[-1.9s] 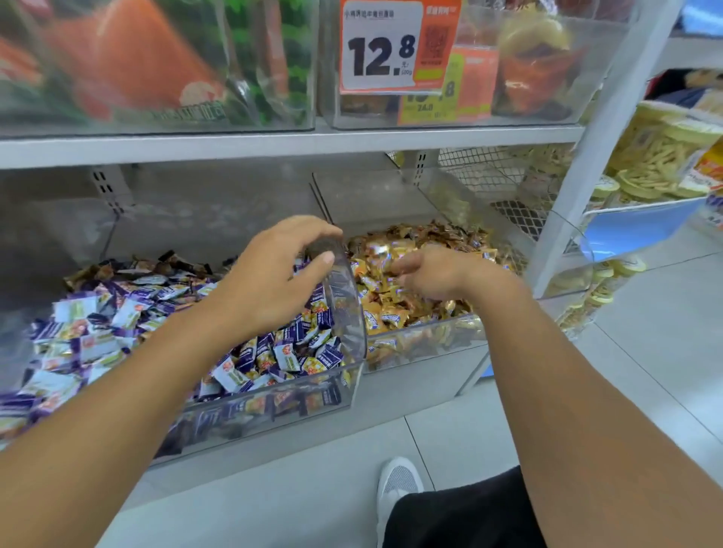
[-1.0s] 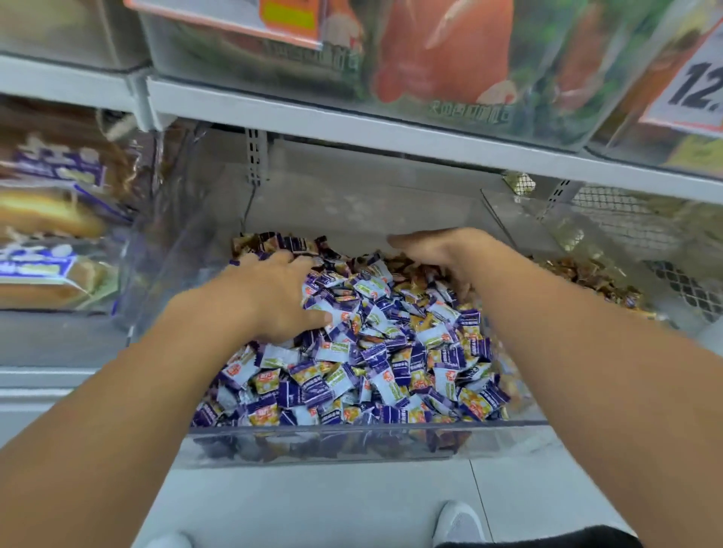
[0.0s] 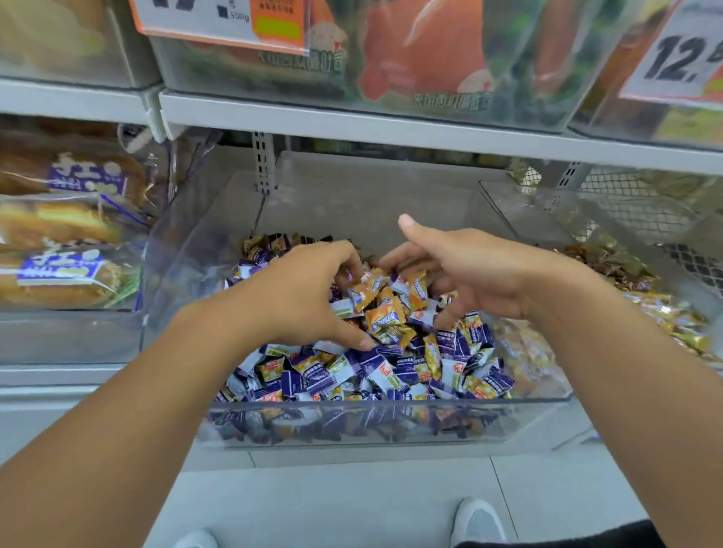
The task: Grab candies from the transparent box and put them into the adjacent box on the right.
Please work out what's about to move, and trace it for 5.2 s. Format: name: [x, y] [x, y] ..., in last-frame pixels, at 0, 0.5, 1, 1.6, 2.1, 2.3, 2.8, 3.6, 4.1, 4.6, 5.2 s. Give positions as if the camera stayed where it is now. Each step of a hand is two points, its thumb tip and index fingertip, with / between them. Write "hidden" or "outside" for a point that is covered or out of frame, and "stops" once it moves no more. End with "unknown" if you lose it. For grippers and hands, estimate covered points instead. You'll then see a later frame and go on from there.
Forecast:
handful of gold-wrapped candies: [411, 292] [411, 292] [434, 313] [448, 288] [459, 267] [453, 265] [439, 260] [440, 245] [440, 236] [462, 245] [499, 260]
handful of gold-wrapped candies: hidden hidden hidden hidden hidden [332, 262] [386, 244] [384, 286] [381, 302] [363, 255] [427, 245]
left hand: [376, 348]/[362, 278] [400, 344]/[386, 272] [365, 305]/[377, 280] [395, 341]/[380, 315] [382, 296]/[379, 305] [340, 237]/[348, 265] [394, 218]/[389, 255] [400, 289]/[375, 296] [397, 312]/[363, 308] [368, 245]/[363, 256] [434, 238]/[425, 249]
right hand: [397, 221]/[380, 274] [424, 290]/[411, 274] [413, 338]/[413, 322] [418, 367]/[457, 341] [425, 250]/[415, 255] [380, 333]/[404, 321] [398, 224]/[396, 243] [412, 296]/[412, 292] [423, 222]/[415, 224] [395, 294]/[415, 284] [468, 246]/[479, 252]

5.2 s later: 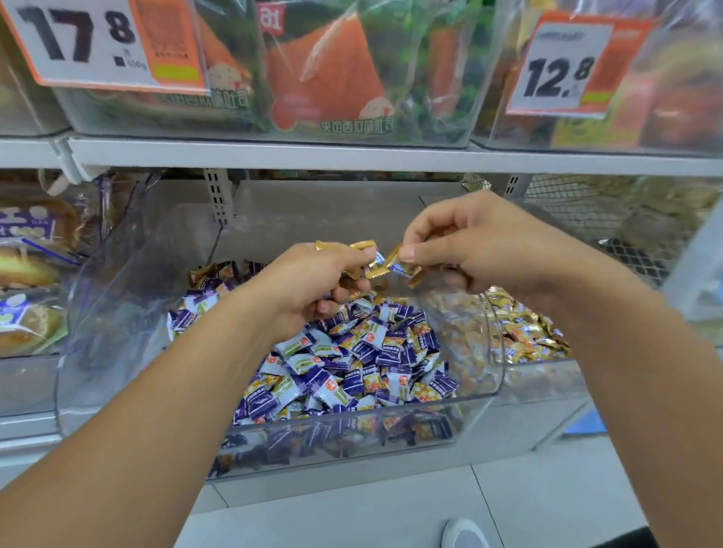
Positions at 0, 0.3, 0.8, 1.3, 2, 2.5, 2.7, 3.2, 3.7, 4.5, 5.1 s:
handful of gold-wrapped candies: [404, 269] [556, 260] [585, 283] hidden hidden hidden hidden hidden hidden hidden hidden
handful of gold-wrapped candies: [364, 260] [486, 231] [502, 242] hidden hidden hidden hidden hidden hidden hidden hidden
handful of gold-wrapped candies: hidden hidden hidden hidden hidden hidden hidden hidden [322, 303] [365, 322] [347, 263]
left hand: [369, 252]/[364, 263] [492, 228]/[488, 242] [521, 212]/[524, 235] [475, 223]/[484, 228] [286, 316]/[260, 277] [268, 296]/[237, 268] [280, 308]/[260, 267] [272, 294]/[280, 288] [287, 269]/[293, 277] [346, 338]/[342, 324] [251, 279]/[258, 262]
right hand: [394, 258]/[403, 263] [536, 249]/[527, 251] [615, 241]/[570, 262] [586, 212]/[547, 239] [322, 237]/[345, 252] [278, 236]/[294, 263] [292, 239]/[284, 291] [344, 306]/[325, 290] [316, 325]/[337, 327] [355, 359]/[359, 336] [341, 271]/[326, 266]

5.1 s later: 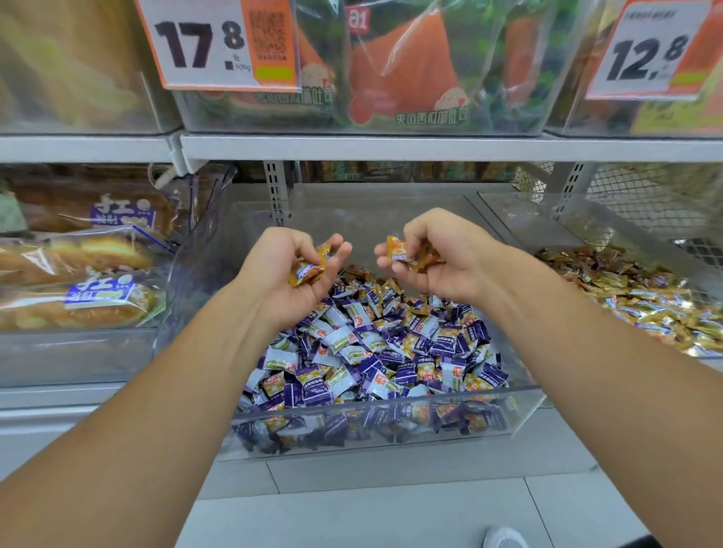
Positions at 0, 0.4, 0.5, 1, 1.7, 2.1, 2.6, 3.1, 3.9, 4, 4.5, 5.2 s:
handful of gold-wrapped candies: [409, 253] hidden hidden hidden [397, 251] [637, 249] [647, 245] hidden hidden hidden hidden hidden
handful of gold-wrapped candies: [308, 267] [322, 263] [325, 262] [339, 257] [336, 266] [556, 247] [595, 265] hidden hidden hidden hidden hidden
left hand: [318, 266]/[327, 250] [336, 258]/[333, 266] [339, 268]/[337, 265] [364, 253]/[360, 263] [347, 241]/[355, 255] [571, 215]/[587, 233] [601, 210]/[617, 222] [371, 304]/[358, 285] [315, 268]/[311, 289] [314, 268]/[310, 292] [329, 286]/[325, 308] [378, 331]/[373, 309]
right hand: [403, 261]/[388, 256] [369, 286]/[397, 286] [370, 280]/[388, 282] [351, 236]/[362, 246] [393, 235]/[404, 244] [615, 235]/[624, 241] [655, 242]/[647, 251] [435, 243]/[448, 263] [319, 286]/[334, 303] [320, 288]/[339, 304] [411, 324]/[387, 315] [407, 302]/[394, 289]

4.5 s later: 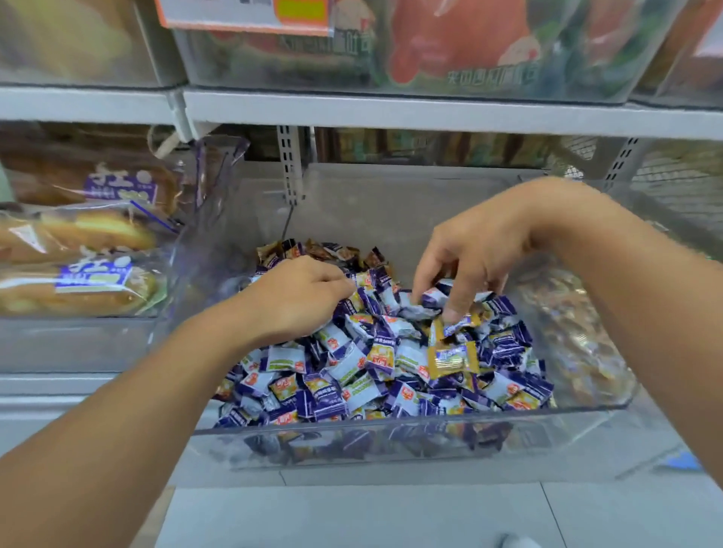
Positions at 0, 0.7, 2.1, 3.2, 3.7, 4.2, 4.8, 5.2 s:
left hand: [350, 277]/[345, 301] [408, 334]/[401, 307] [319, 300]/[282, 321] [261, 318]/[300, 319] [274, 325]/[317, 309] [269, 325]/[273, 310] [280, 409]/[276, 388] [281, 305]/[292, 321]
right hand: [445, 326]/[417, 314] [440, 300]/[424, 284] [426, 289]/[411, 294] unknown

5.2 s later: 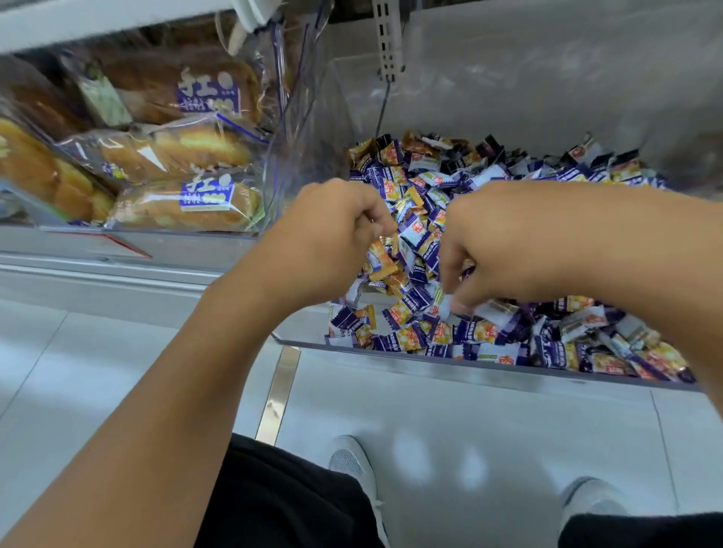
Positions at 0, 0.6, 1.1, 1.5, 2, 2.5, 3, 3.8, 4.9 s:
handful of gold-wrapped candies: hidden hidden [475, 160] [482, 163] [491, 165] [499, 167] hidden hidden outside
handful of gold-wrapped candies: hidden [279, 142] hidden hidden hidden [356, 165] [298, 141] hidden outside
left hand: [374, 224]/[385, 241] [291, 91]/[305, 84] [345, 99]/[356, 136] [370, 261]/[367, 247] [365, 270]/[375, 256] [371, 153]/[377, 161] [290, 77]/[308, 102] [399, 258]/[374, 251] outside
right hand: [441, 312]/[444, 296] [353, 323]/[363, 300] [415, 122]/[438, 165] [436, 260]/[423, 262] [410, 277]/[384, 268] [472, 155]/[464, 172] [397, 281]/[378, 285] [442, 239]/[437, 240] outside

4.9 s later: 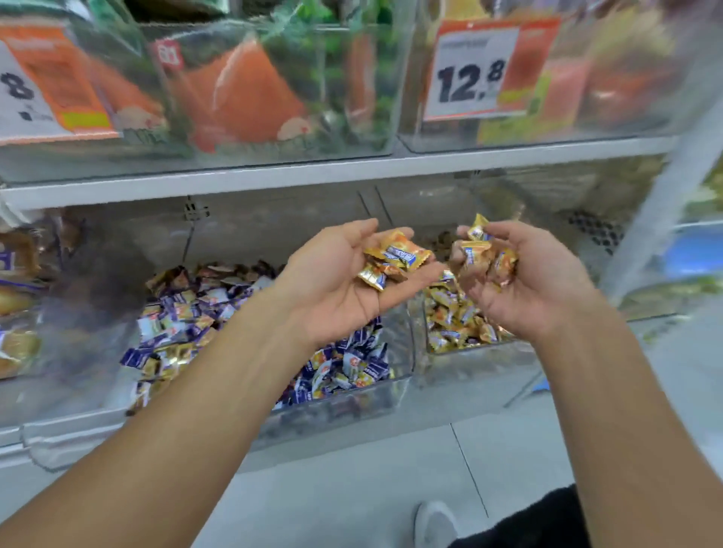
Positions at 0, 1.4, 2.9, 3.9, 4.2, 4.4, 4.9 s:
handful of gold-wrapped candies: hidden hidden [121, 319] [125, 301] [121, 282] [121, 284] [120, 288]
left hand: [377, 230]/[414, 245] [182, 365]/[180, 357] [136, 299]/[139, 301] [139, 300]/[148, 302] [140, 292]/[149, 298] [139, 289]/[150, 299] [137, 297]/[150, 300]
right hand: [471, 224]/[451, 231] [212, 366]/[177, 357] [218, 366]/[210, 362] [219, 359]/[232, 346] [182, 388]/[213, 363] [201, 386]/[223, 369] [210, 368]/[215, 364]

